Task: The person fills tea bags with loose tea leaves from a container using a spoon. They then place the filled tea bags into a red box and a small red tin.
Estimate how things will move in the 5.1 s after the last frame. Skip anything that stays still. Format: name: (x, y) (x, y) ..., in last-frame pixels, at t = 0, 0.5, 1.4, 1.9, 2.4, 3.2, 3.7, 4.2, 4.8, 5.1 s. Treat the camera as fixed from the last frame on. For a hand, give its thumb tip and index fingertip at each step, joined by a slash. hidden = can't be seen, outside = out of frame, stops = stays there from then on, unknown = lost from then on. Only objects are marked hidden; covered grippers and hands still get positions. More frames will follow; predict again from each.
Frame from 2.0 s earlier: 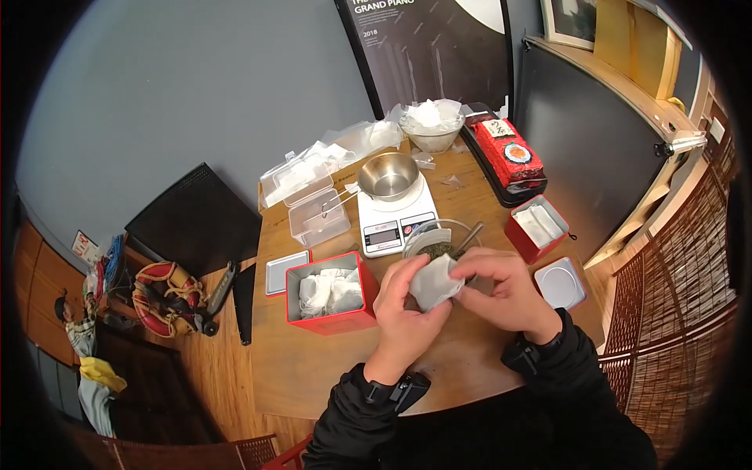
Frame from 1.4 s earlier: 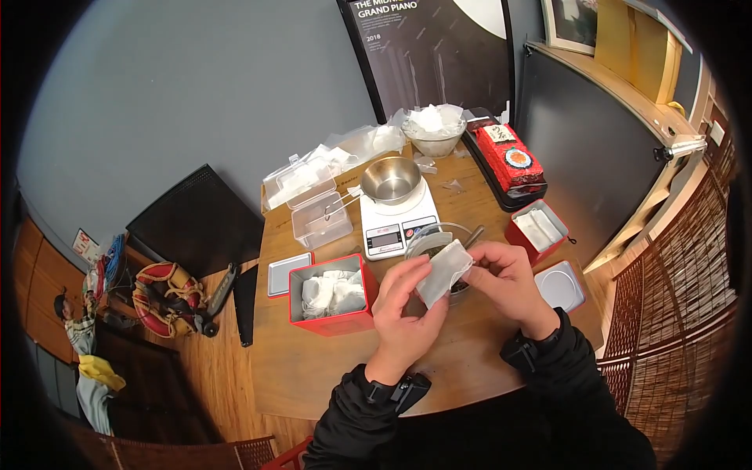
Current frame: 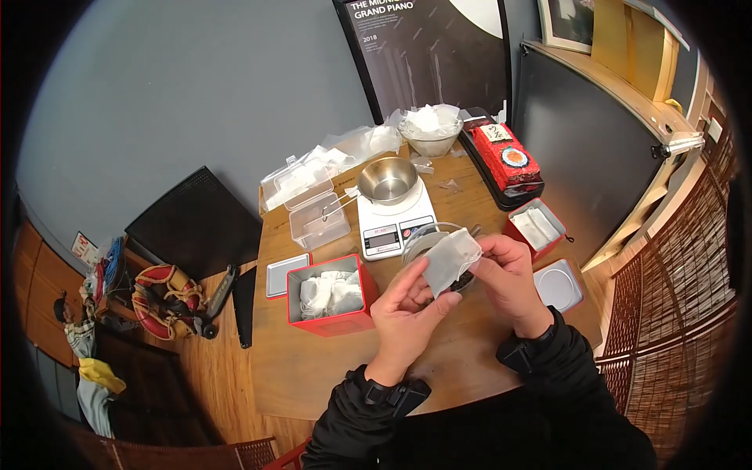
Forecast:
white filled tea bag: (450, 261) (442, 264) (438, 258) (434, 249) (425, 250) (430, 249) (429, 247) (426, 252) (429, 240) (419, 223)
left hand: (449, 298)/(424, 256) (441, 295)/(420, 264) (431, 271)/(433, 249) (426, 263)/(431, 234) (414, 264)/(415, 235) (422, 233)/(415, 242) (419, 230)/(414, 238) (416, 227)/(414, 241) (414, 213)/(414, 237) (405, 231)/(393, 211)
right hand: (471, 262)/(464, 250) (463, 272)/(455, 260) (481, 239)/(476, 234) (480, 238)/(476, 233) (477, 240)/(472, 234) (457, 273)/(462, 250) (455, 271)/(458, 247) (446, 275)/(450, 256) (460, 253)/(461, 246) (473, 246)/(469, 232)

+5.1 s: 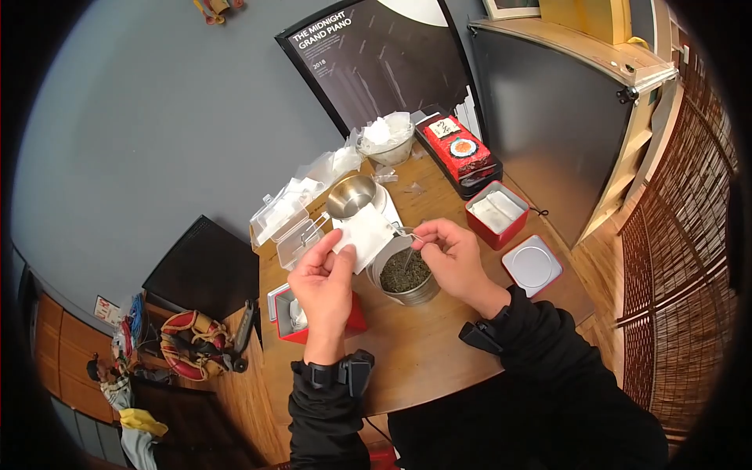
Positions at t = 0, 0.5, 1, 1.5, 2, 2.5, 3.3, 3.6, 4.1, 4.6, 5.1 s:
white filled tea bag: (364, 236) (401, 227) (497, 199) (493, 209) (483, 206) (497, 208) stops
white filled tea bag: hidden hidden hidden hidden hidden hidden hidden hidden hidden (294, 304) (342, 294)
left hand: (348, 247)/(338, 232) (382, 260)/(360, 241) (377, 275)/(362, 258) (374, 277)/(363, 263) (380, 302)/(376, 296) (298, 317)/(287, 304) (300, 314)/(294, 307) (296, 313)/(287, 308) (296, 320)/(292, 315) (274, 303)/(277, 305) (318, 291)/(316, 292)
right hand: (420, 245)/(415, 233) (415, 237)/(412, 243) (505, 183)/(511, 192) (499, 204)/(507, 197) (486, 221)/(484, 219) (450, 314)/(429, 313) outside outside outside (348, 335)/(350, 335) (361, 295)/(355, 278)

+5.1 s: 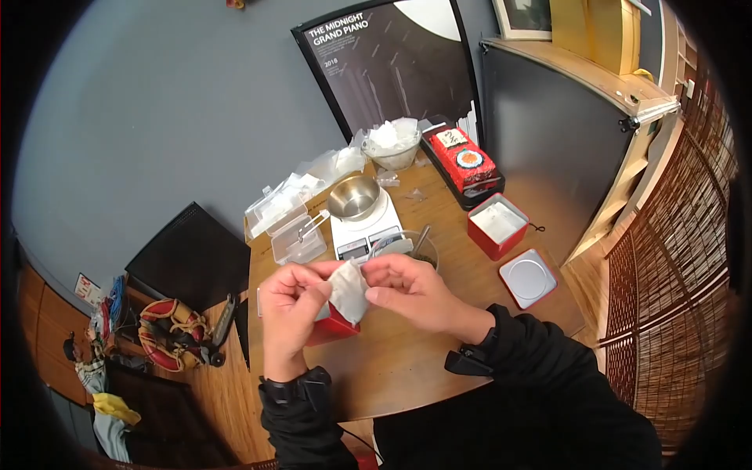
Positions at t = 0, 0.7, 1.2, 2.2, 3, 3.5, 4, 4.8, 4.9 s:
white filled tea bag: (348, 290) (386, 252) (392, 266) (388, 271) (384, 266) stops
left hand: (323, 285)/(322, 286) (391, 281)/(370, 241) (396, 284)/(374, 252) (386, 289)/(366, 252) (377, 286)/(367, 257) (374, 286)/(363, 257) (370, 289)/(364, 257) (382, 283)/(369, 259) (382, 285)/(370, 260)
right hand: (368, 292)/(362, 275) (405, 259)/(406, 256) (406, 273)/(410, 245) (405, 269)/(412, 264) (405, 267)/(414, 261) (402, 269)/(410, 261) (400, 274)/(407, 262) (396, 277)/(401, 260) (397, 275)/(402, 258)

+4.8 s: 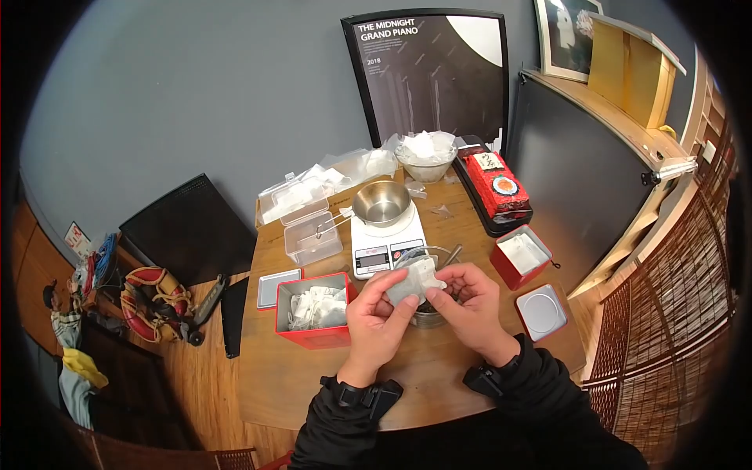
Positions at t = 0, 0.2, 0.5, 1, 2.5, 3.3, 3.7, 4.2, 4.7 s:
white filled tea bag: (415, 282) (413, 282) (414, 284) (418, 282) (424, 287) (430, 292) (426, 287) (408, 279) (416, 282)
left hand: (411, 297)/(402, 270) (412, 299)/(403, 271) (413, 300)/(404, 272) (413, 300)/(402, 271) (417, 304)/(405, 276) (423, 308)/(413, 279) (420, 305)/(408, 278) (397, 299)/(382, 271) (414, 300)/(397, 270)
right hand: (428, 293)/(436, 277) (430, 292)/(438, 274) (432, 294)/(439, 280) (433, 294)/(438, 281) outside (360, 466)/(362, 459) (394, 410)/(396, 405) (396, 351)/(396, 346) (447, 281)/(447, 268)

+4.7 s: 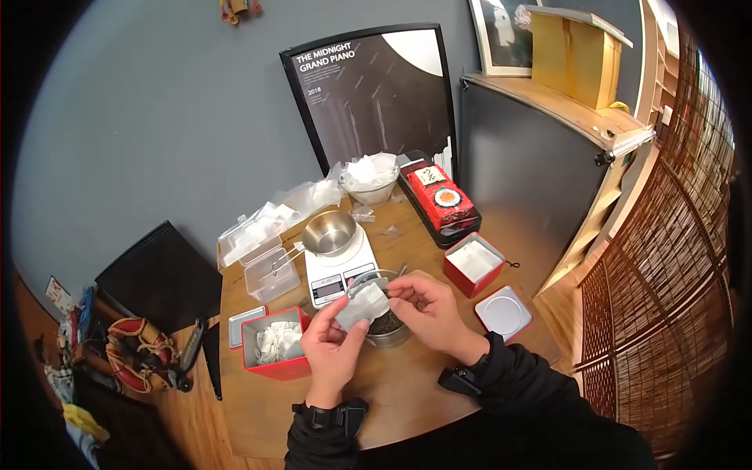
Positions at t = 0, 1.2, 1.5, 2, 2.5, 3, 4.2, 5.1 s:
white filled tea bag: (362, 307) (374, 305) (375, 309) (367, 306) (365, 310) (363, 313) (376, 292) (380, 289)
left hand: (364, 324)/(343, 298) (377, 328)/(349, 290) (377, 329)/(361, 303) (363, 320)/(348, 303) (367, 318)/(353, 302) (367, 320)/(356, 304) (359, 319)/(349, 297) (355, 317)/(344, 295)
right hand: (391, 302)/(389, 290) (392, 297)/(381, 290) (392, 296)/(381, 291) (400, 282)/(394, 284) (378, 323)/(373, 301) (376, 321)/(371, 307) (393, 294)/(391, 288) (405, 279)/(404, 273)

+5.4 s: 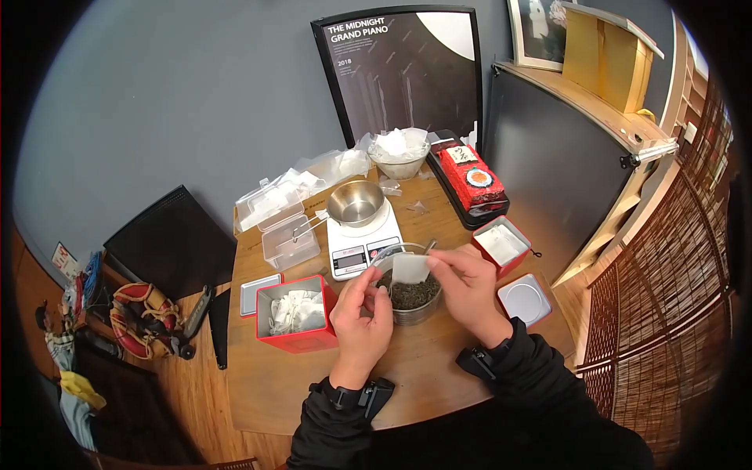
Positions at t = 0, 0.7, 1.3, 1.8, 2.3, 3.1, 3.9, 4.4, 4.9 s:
white filled tea bag: (410, 268) (407, 256) (506, 225) (505, 237) (503, 239) (489, 241) stops
left hand: (381, 291)/(372, 268) (379, 290)/(369, 265) (381, 291)/(371, 266) (381, 292)/(370, 266) (383, 292)/(374, 266) (385, 292)/(376, 269) (283, 303)/(278, 293) (299, 314)/(299, 297) (308, 306)/(310, 298)
right hand: (426, 266)/(426, 259) (440, 252)/(435, 246) (531, 228)/(527, 225) (526, 242)/(523, 239) (526, 247)/(525, 245) (493, 280)/(497, 254) (419, 309)/(413, 290) (367, 305)/(363, 294) (358, 359)/(352, 349)

